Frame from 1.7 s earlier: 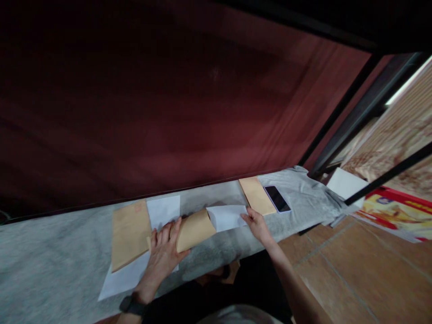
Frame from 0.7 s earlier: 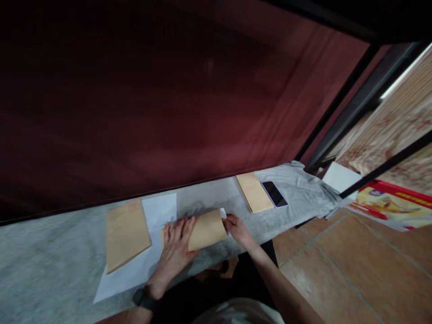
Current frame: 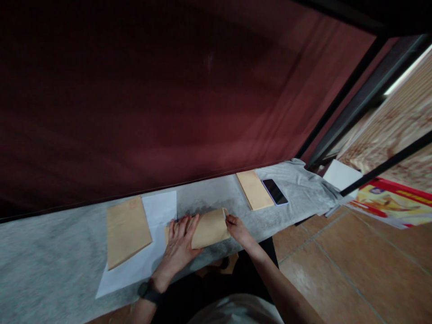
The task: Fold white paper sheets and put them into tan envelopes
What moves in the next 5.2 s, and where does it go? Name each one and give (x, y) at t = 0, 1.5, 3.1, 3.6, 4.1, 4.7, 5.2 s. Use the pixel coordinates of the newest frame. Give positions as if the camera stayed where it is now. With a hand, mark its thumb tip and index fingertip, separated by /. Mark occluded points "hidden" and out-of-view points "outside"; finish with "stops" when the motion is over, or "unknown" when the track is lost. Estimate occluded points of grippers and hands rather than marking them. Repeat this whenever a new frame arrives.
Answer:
tan envelope: (199, 230) (202, 215) (208, 210) (203, 214) stops
left hand: (199, 243)/(198, 216) (190, 237)/(177, 226) (214, 231)/(207, 230) (204, 239)/(197, 229) (211, 211)/(210, 199) (212, 216)/(214, 204) (217, 250)/(218, 231)
right hand: (222, 222)/(224, 229) (226, 217)/(222, 218) (221, 224)/(224, 228) (224, 230)/(217, 224) (220, 234)/(214, 227) (219, 234)/(214, 228) (216, 225)/(209, 219)

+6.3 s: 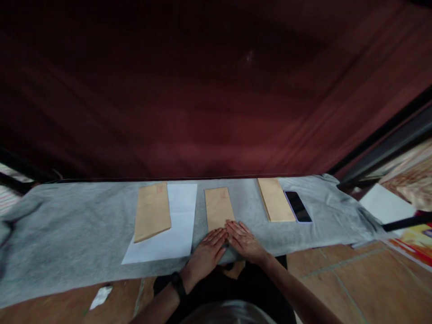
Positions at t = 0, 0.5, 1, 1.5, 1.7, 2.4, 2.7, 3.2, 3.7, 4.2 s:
left hand: (225, 252)/(229, 237) (226, 226)/(230, 215) (229, 207)/(230, 197) (225, 249)/(227, 229) (220, 246)/(224, 235) (223, 251)/(228, 240) (222, 252)/(227, 241) (220, 249)/(225, 243) (217, 245)/(223, 240) (218, 251)/(223, 240)
right hand: (230, 242)/(225, 227) (235, 247)/(228, 234) (235, 246)/(228, 234) (236, 244)/(229, 233) (236, 241)/(230, 234) (236, 242)/(230, 237) (236, 240)/(231, 238) (235, 240)/(232, 238) (235, 235)/(232, 234) (227, 254)/(226, 236)

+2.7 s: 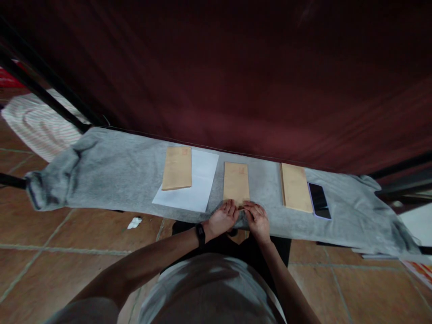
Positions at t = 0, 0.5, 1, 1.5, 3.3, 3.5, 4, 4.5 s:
tan envelope: (236, 185) (237, 185) (236, 185) (237, 187) (237, 185) (239, 182) (246, 180) (241, 183)
left hand: (231, 218)/(238, 210) (231, 215)/(236, 211) (229, 210)/(234, 208) (229, 215)/(235, 208) (229, 201)/(224, 186) (236, 198)/(229, 181) (246, 202)/(241, 195) unknown
right hand: (247, 212)/(243, 209) (246, 211)/(243, 209) (247, 207)/(243, 205) (236, 220)/(238, 206) (237, 214)/(236, 203) (245, 207)/(241, 195) (251, 202)/(246, 202) (238, 212)/(239, 199)

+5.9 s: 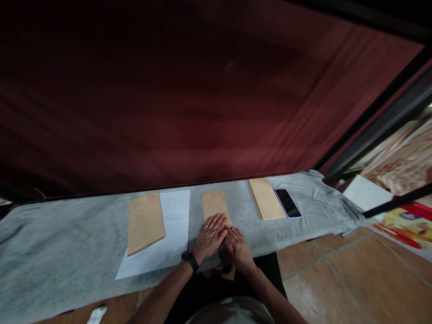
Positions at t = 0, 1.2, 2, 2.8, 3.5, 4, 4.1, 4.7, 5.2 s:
tan envelope: (217, 215) (217, 215) (216, 214) (216, 214) (217, 214) (207, 202) (207, 212) (214, 214) (214, 214)
left hand: (224, 233)/(227, 220) (222, 260)/(226, 239) (222, 219)/(226, 206) (222, 228)/(227, 216) (219, 239)/(222, 227) (203, 222)/(205, 223) (208, 227)/(209, 228) (221, 249)/(222, 233) (214, 247)/(221, 230)
right hand: (227, 243)/(221, 232) (215, 209)/(218, 198) (227, 245)/(223, 230) (229, 245)/(223, 235) (233, 226)/(230, 223) (226, 223)/(223, 221) (222, 227)/(221, 224) (231, 232)/(229, 226) (219, 249)/(219, 232)

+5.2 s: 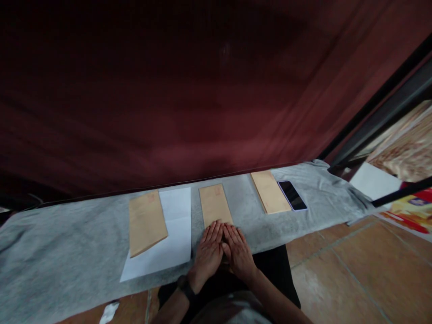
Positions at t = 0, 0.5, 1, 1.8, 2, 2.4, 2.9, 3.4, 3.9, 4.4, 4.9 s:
tan envelope: (216, 211) (217, 210) (216, 212) (216, 212) (216, 212) (216, 210) (226, 207) (221, 211) stops
left hand: (218, 243)/(224, 227) (224, 206)/(225, 195) (225, 204)/(225, 194) (218, 245)/(216, 228) (214, 239)/(212, 225) (217, 231)/(206, 214) (228, 233)/(220, 221) (221, 233)/(210, 219) (226, 216)/(227, 204) (231, 202)/(229, 191) (229, 221)/(231, 209)
right hand: (223, 247)/(222, 229) (221, 247)/(221, 230) (221, 247)/(220, 230) (225, 243)/(225, 227) (226, 241)/(227, 225) (225, 236)/(226, 222) (230, 227)/(223, 225) (234, 236)/(229, 231) (225, 245)/(222, 230) (224, 245)/(221, 229) (229, 242)/(225, 228)

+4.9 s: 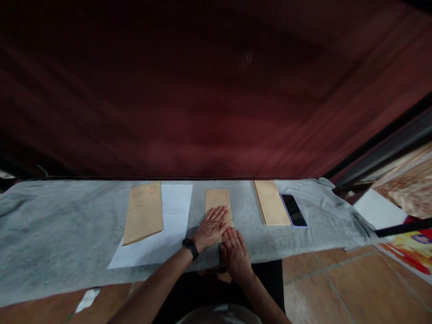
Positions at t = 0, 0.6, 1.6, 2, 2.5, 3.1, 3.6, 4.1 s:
tan envelope: (219, 215) (218, 214) (217, 213) (218, 215) (218, 214) (209, 210) (216, 215) (216, 214)
left hand: (227, 226)/(230, 213) (225, 273)/(225, 239) (220, 275)/(222, 241) (220, 273)/(221, 241) (221, 252)/(221, 238) (213, 230)/(213, 229) (222, 244)/(225, 250) (224, 253)/(225, 233)
right hand: (224, 247)/(222, 232) (224, 248)/(221, 232) (219, 224)/(221, 210) (222, 211)/(225, 202) (234, 229)/(233, 227) (231, 226)/(225, 226) (229, 231)/(227, 232) (233, 233)/(232, 227)

